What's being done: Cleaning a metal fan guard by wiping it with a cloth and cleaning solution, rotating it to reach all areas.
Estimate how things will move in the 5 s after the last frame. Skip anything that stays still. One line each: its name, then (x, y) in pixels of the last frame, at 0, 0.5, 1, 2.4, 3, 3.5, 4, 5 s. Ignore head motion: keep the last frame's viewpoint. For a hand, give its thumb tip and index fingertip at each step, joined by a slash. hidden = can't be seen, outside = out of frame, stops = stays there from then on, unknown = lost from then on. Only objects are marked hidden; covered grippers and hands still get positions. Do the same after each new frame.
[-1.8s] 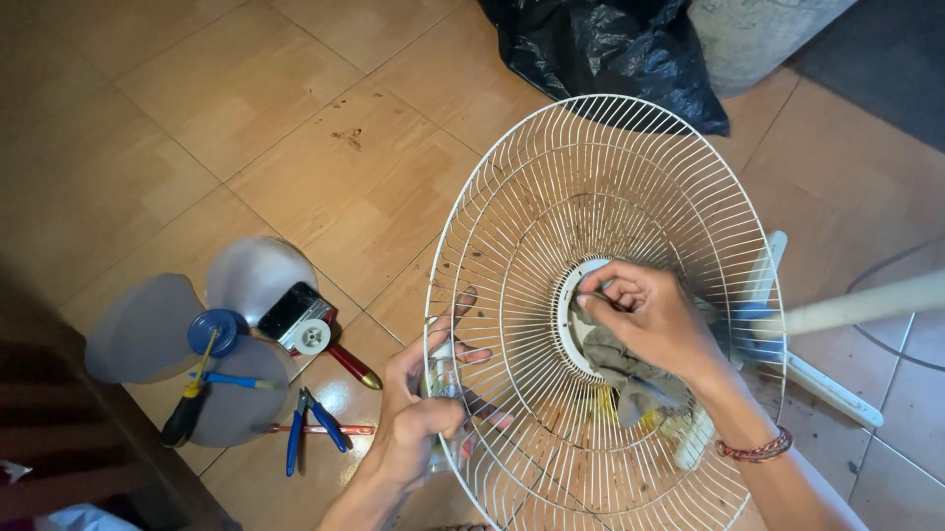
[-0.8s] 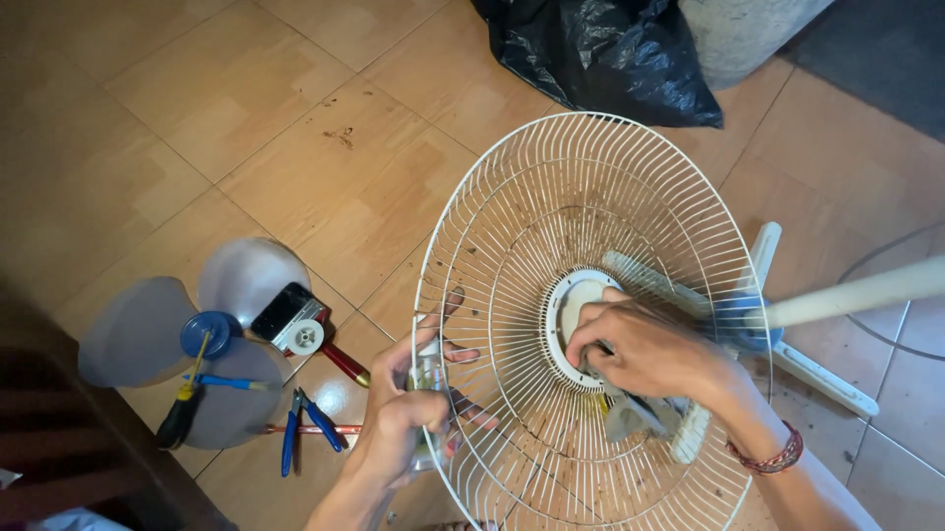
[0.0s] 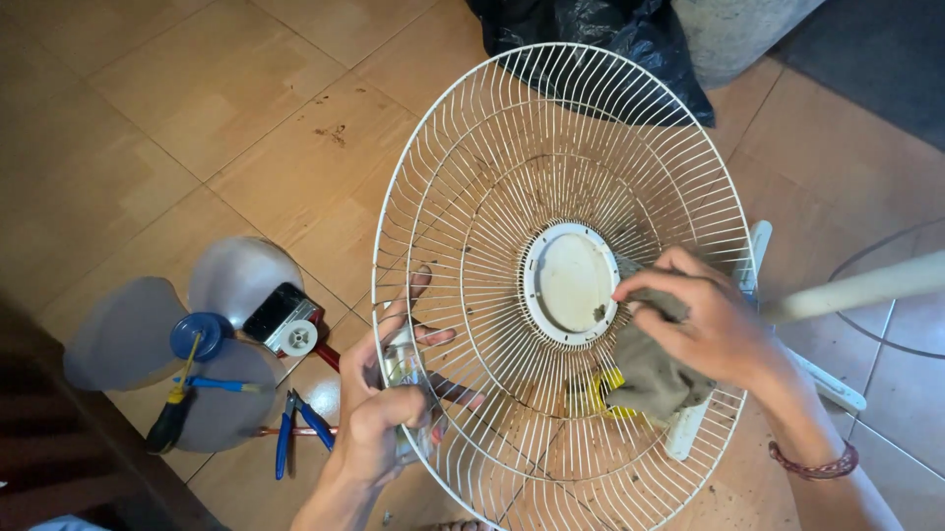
white wire fan guard: (570, 283) (576, 295) (544, 267) (576, 318) (547, 308) (546, 309) (557, 319) (569, 321)
gray cleaning cloth: (657, 361) (658, 370) (829, 408) (647, 392) (623, 385) (635, 379) (648, 395) (661, 383)
small clear spray bottle: (406, 386) (415, 388) (358, 359) (409, 422) (392, 412) (391, 414) (401, 419) (420, 412)
left hand: (417, 416)/(425, 280) (428, 417)/(440, 287) (355, 372)/(383, 257) (426, 460)/(450, 375) (405, 431)/(423, 380) (409, 442)/(421, 330) (416, 446)/(442, 377) (434, 439)/(440, 309)
right hand: (633, 314)/(620, 307) (619, 314)/(622, 314) (874, 338)/(878, 329) (565, 350)/(562, 345) (557, 355)/(539, 354) (598, 332)/(577, 340) (595, 353)/(585, 355) (631, 341)/(628, 362)

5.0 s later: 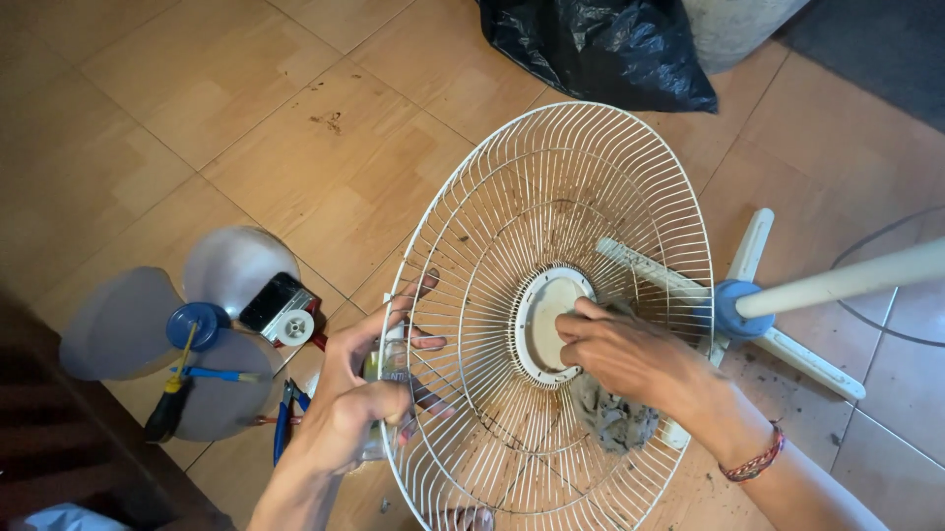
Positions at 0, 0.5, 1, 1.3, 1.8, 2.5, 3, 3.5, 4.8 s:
white wire fan guard: (555, 324) (530, 301) (535, 280) (544, 294) (535, 292) (539, 291) (543, 302) stops
gray cleaning cloth: (613, 401) (590, 372) (653, 361) (617, 341) (604, 339) (600, 315) (541, 268) (617, 348) (549, 269)
small clear spray bottle: (390, 383) (331, 370) (343, 342) (357, 358) (355, 349) (363, 344) (362, 351) (344, 347) (358, 354)
left hand: (401, 413)/(428, 286) (336, 388)/(387, 316) (354, 362)/(381, 244) (369, 387)/(400, 270) (366, 375)/(397, 260) (375, 371)/(392, 249) (372, 372)/(400, 245) (356, 375)/(372, 251) (371, 378)/(388, 257)
right hand: (594, 357)/(586, 376) (575, 317)/(556, 308) (713, 337)/(732, 326) (650, 301)/(665, 282) (550, 333)/(538, 311) (598, 343)/(598, 298) (529, 291)/(534, 266) (647, 333)/(637, 310) (554, 317)/(540, 280)

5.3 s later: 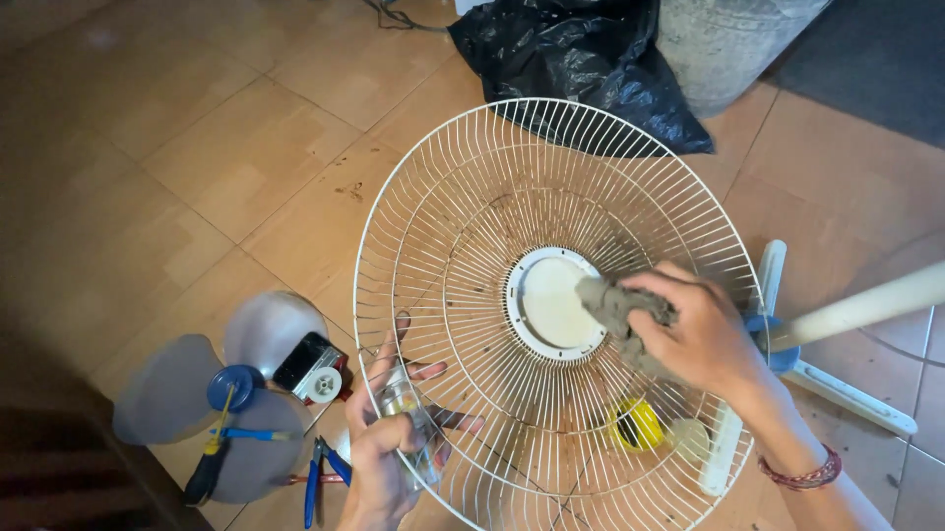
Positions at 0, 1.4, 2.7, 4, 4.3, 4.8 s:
white wire fan guard: (555, 304) (563, 343) (529, 328) (531, 273) (535, 291) (567, 292)
gray cleaning cloth: (628, 317) (558, 341) (619, 376) (559, 238) (525, 320) (653, 259)
small clear spray bottle: (406, 420) (424, 462) (395, 451) (404, 459) stops
left hand: (416, 443)/(399, 327) (440, 488)/(426, 365) (412, 473)/(382, 360) (404, 474)/(360, 350) (410, 484)/(373, 355) (412, 469)/(385, 342)
right hand: (637, 312)/(617, 295) (554, 350)/(548, 315) (630, 373)/(607, 372) (555, 270)/(547, 224) (543, 344)/(510, 323) (670, 228)/(661, 195)

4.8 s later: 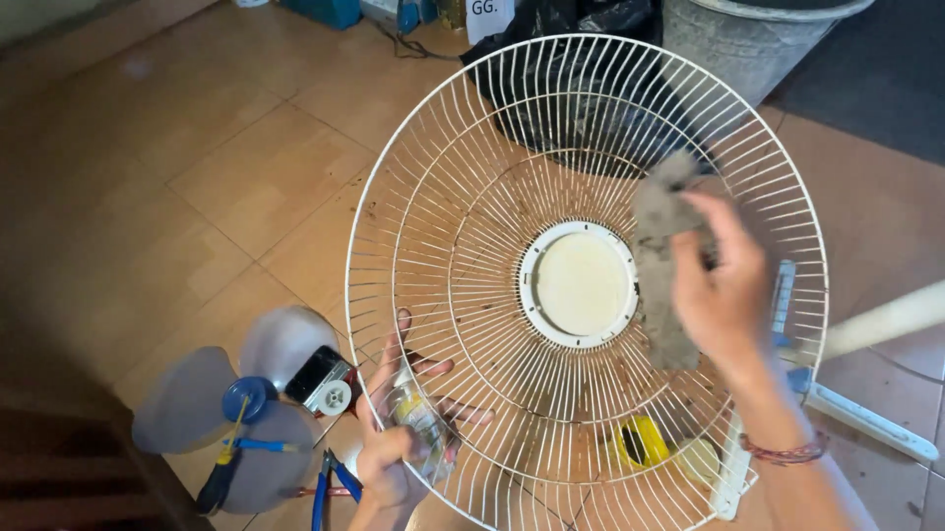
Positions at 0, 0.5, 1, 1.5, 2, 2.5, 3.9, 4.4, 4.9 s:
white wire fan guard: (580, 285) (521, 268) (606, 311) (512, 273) (504, 238) (439, 228) (529, 231) (519, 237) (399, 262)
gray cleaning cloth: (664, 258) (531, 415) (675, 164) (520, 447) (596, 284) (573, 344) (622, 320) (594, 328) (502, 346)
small clear spray bottle: (419, 428) (396, 411) (435, 433) (390, 409) (390, 404) (367, 375) (426, 394) (433, 420) (340, 448)
left hand: (425, 438)/(403, 321) (411, 432)/(388, 322) (449, 456)/(435, 334) (398, 431)/(359, 321) (405, 422)/(353, 316) (373, 372)/(314, 296) (440, 349)/(445, 322) (424, 379)/(432, 367) (332, 418)/(323, 418)
right hand: (683, 230)/(677, 197) (528, 448)/(499, 473) (649, 186)/(640, 160) (550, 458)/(508, 467) (585, 335)/(563, 313) (614, 348)/(576, 336) (598, 293)/(621, 304) (618, 299)/(620, 296) (521, 296)/(513, 292)

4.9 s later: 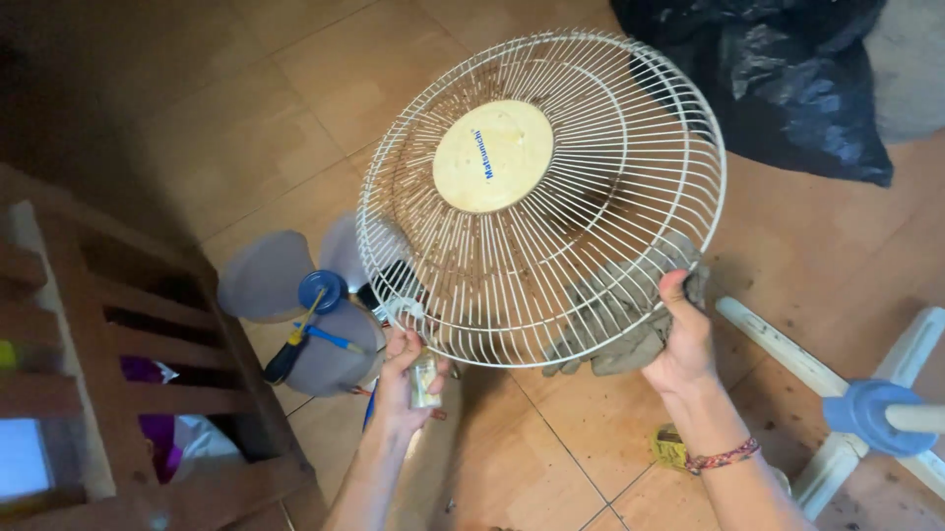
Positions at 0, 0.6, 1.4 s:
white wire fan guard: (534, 195) (323, 278) (333, 274)
gray cleaning cloth: (628, 317) (435, 332) (406, 334)
small clear spray bottle: (421, 369) (281, 415) (312, 394)
left hand: (419, 337)/(409, 334) (272, 384)/(261, 382) (314, 379)/(261, 358)
right hand: (672, 269)/(657, 261) (431, 277)/(436, 280) (395, 303)/(402, 292)

